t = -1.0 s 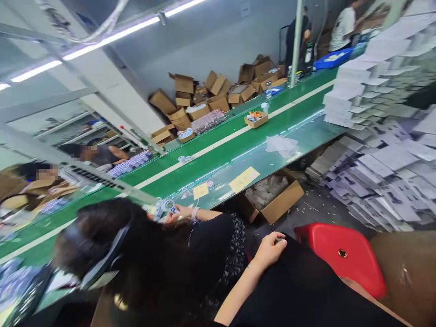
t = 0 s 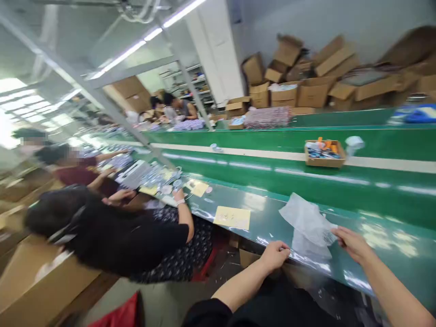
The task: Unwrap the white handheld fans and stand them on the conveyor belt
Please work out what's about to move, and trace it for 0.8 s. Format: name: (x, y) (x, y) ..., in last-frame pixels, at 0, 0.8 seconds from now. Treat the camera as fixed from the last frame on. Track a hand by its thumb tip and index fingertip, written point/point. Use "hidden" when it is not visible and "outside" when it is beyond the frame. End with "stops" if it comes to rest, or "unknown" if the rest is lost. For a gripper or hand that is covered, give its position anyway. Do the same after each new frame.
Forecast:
left hand: (288, 251)/(289, 249) (296, 253)/(300, 249)
right hand: (327, 229)/(331, 228) (294, 209)/(295, 206)

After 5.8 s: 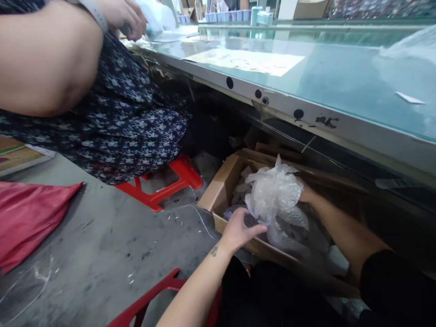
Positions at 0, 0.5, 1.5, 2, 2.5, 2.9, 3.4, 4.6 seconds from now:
crumpled bundle of bubble wrap bags: (275, 195) (259, 189) hidden outside outside hidden hidden hidden
left hand: (265, 230)/(252, 213) (241, 189)/(238, 182) unknown
right hand: (283, 190)/(284, 186) (266, 186)/(266, 173) unknown

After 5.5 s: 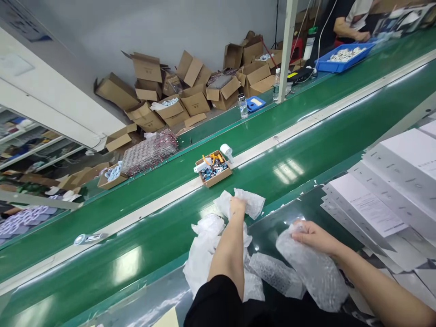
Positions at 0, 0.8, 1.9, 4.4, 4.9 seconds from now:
stack of bubble wrap bags: (312, 266) (299, 244) (272, 241) hidden (333, 286)
bubble wrap bag: (275, 273) (275, 273) (275, 273) (260, 229) hidden
right hand: (293, 233)/(294, 234) (290, 225)/(275, 215) (263, 225)/(263, 223) unknown

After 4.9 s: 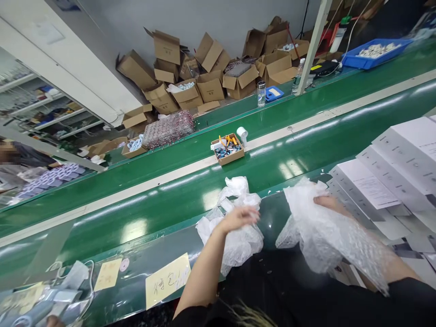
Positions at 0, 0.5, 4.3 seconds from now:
stack of bubble wrap bags: (327, 232) (308, 233) hidden
left hand: (254, 217)/(255, 215) (230, 181)/(231, 183) (251, 193)/(250, 191)
right hand: (304, 196)/(298, 194) (287, 217)/(280, 216) unknown

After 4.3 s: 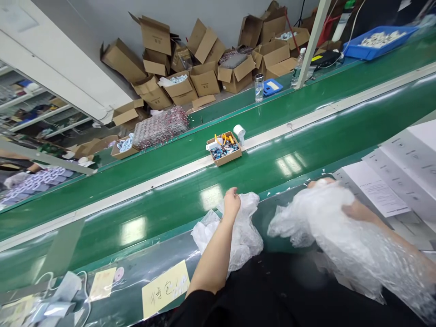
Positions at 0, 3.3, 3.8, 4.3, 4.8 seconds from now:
stack of bubble wrap bags: hidden hidden hidden (332, 222) (307, 239)
left hand: (250, 199)/(248, 196) (229, 196)/(224, 191) unknown

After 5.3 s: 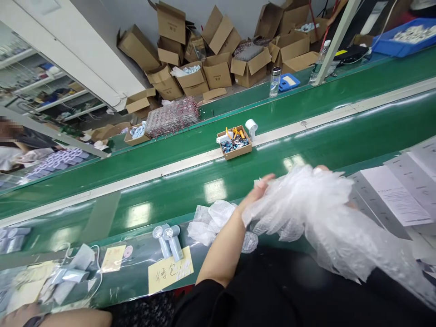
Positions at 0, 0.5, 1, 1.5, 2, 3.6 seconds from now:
stack of bubble wrap bags: (332, 240) (344, 243) (319, 219) (325, 223) (303, 215) (303, 204)
bubble wrap bag: (249, 242) (249, 242) (249, 242) hidden hidden (263, 243)

